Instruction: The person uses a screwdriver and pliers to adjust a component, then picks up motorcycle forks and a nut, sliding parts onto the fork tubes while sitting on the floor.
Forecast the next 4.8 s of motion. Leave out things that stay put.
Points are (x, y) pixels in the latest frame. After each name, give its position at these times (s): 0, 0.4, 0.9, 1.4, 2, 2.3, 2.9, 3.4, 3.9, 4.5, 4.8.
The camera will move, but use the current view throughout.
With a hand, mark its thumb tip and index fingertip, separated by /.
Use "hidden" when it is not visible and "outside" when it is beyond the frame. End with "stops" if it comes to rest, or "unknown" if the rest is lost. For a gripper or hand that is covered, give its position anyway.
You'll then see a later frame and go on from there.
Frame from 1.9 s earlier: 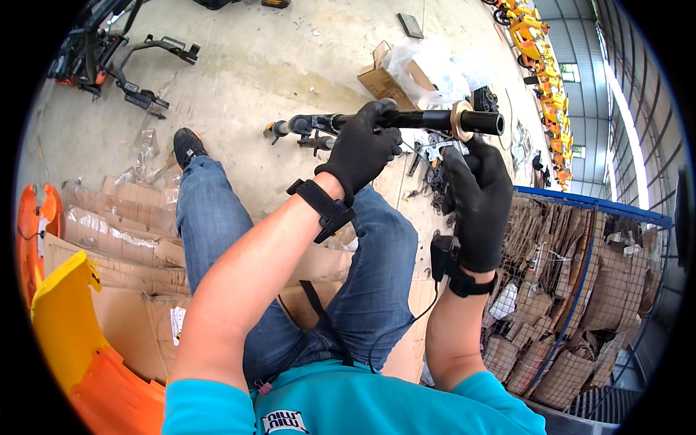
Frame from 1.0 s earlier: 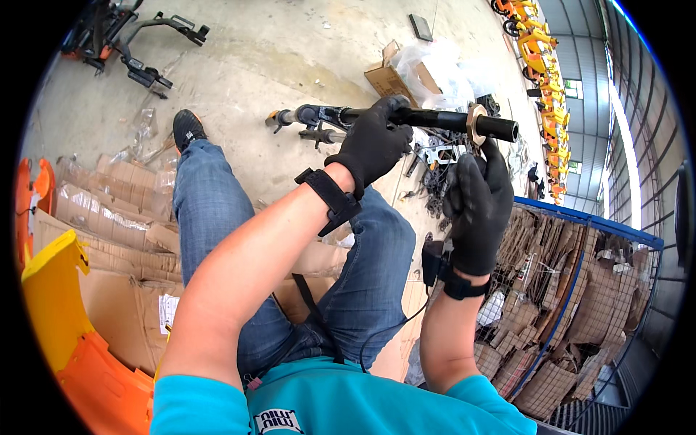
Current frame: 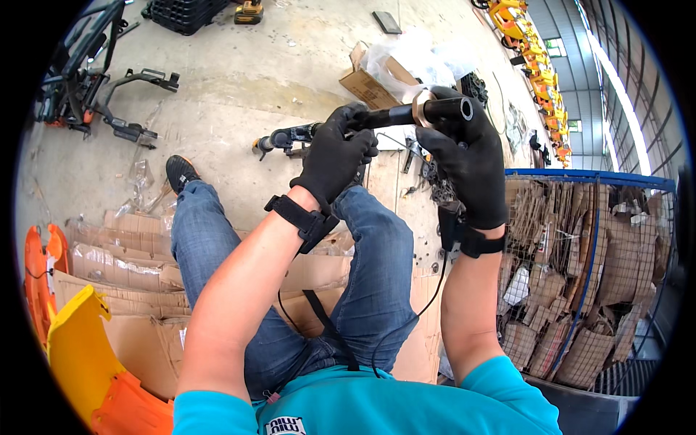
right hand: (417, 134)/(433, 104) (419, 135)/(428, 100) (418, 133)/(432, 99) (417, 124)/(432, 94) (426, 134)/(434, 94) (413, 126)/(428, 100) (419, 131)/(429, 99) (412, 127)/(429, 104) (404, 129)/(427, 89) stops

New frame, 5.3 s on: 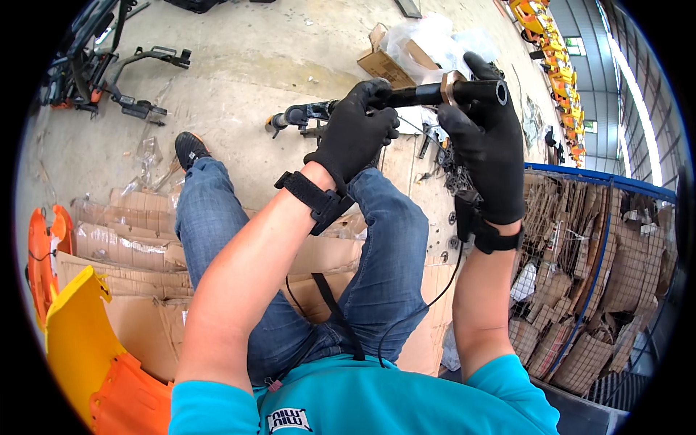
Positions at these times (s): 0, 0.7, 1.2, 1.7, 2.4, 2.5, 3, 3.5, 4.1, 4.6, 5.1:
black motorcycle fork: (368, 102) (368, 101) (367, 102) (369, 103) (352, 140) (353, 144) (380, 98) stops
right hand: (439, 108)/(457, 83) (446, 105)/(457, 74) (440, 105)/(456, 88) (432, 105)/(454, 89) (442, 95)/(451, 62) (443, 107)/(451, 66) (442, 105)/(457, 79) (443, 100)/(468, 82) (413, 108)/(448, 84) (424, 115)/(448, 74) (417, 110)/(450, 77)

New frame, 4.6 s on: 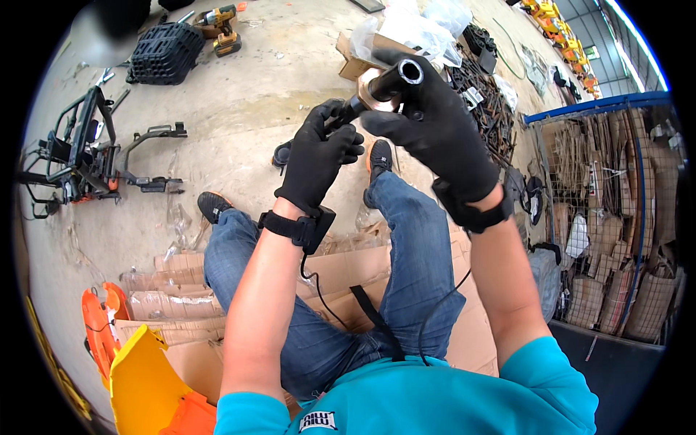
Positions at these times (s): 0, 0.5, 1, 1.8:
black motorcycle fork: (343, 113) (339, 113) (330, 109) (331, 102)
right hand: (369, 121)/(378, 70) (357, 121)/(380, 72) (359, 118)/(378, 55) (350, 105)/(386, 76)

